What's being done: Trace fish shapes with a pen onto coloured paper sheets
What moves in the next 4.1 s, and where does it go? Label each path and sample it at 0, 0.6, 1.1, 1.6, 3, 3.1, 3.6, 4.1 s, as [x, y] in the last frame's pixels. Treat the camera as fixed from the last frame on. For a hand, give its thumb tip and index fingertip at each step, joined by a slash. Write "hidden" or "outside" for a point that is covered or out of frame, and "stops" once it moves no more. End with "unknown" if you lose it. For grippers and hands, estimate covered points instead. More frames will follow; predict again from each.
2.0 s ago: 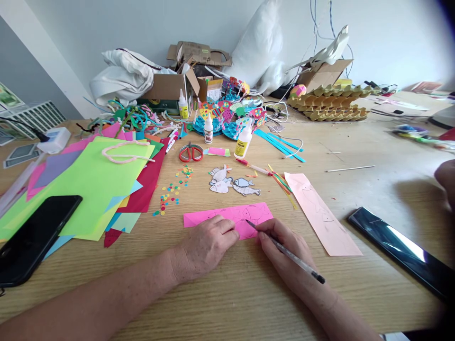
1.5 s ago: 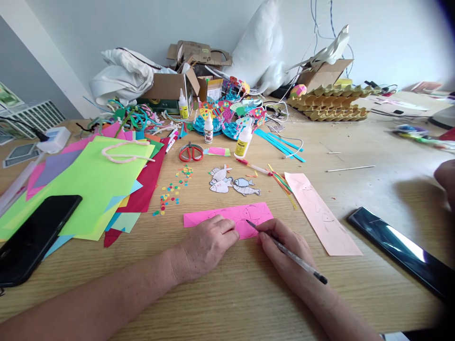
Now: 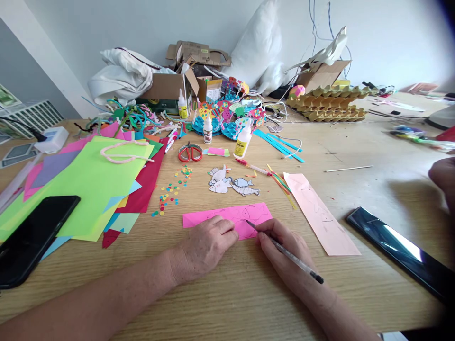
clear pen with black ends: [284, 251] [286, 251] [286, 251] [288, 252] [297, 269] stops
left hand: [229, 239]/[233, 242] [228, 239]/[233, 244] [229, 239]/[233, 243] [228, 239]/[233, 243] [230, 240]/[241, 241] stops
right hand: [260, 233]/[255, 233] [262, 235]/[256, 235] [263, 234]/[257, 234] [263, 235]/[257, 234] [264, 249]/[259, 253] stops

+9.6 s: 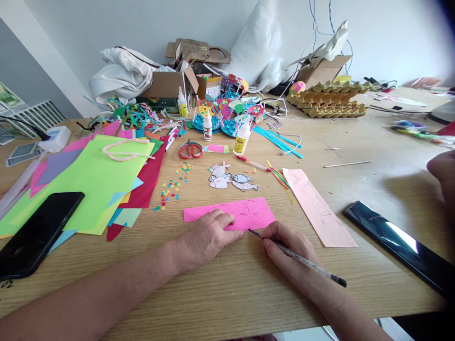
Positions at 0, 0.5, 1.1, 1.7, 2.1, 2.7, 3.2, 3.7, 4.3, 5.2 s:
clear pen with black ends: [297, 257] [297, 258] [302, 257] [319, 262] [300, 250] [277, 243] [274, 243] [284, 248] stops
left hand: [231, 234]/[242, 234] [231, 235]/[242, 235] [230, 234]/[241, 235] [224, 229]/[226, 238] [224, 230]/[225, 242] [227, 234]/[232, 239] stops
right hand: [266, 240]/[264, 244] [267, 240]/[265, 245] [270, 240]/[267, 244] [279, 235]/[277, 239] [264, 235]/[263, 238] [252, 229]/[246, 229] [251, 229]/[245, 228] [256, 234]/[253, 237] [254, 231]/[251, 229] [255, 232]/[253, 236]

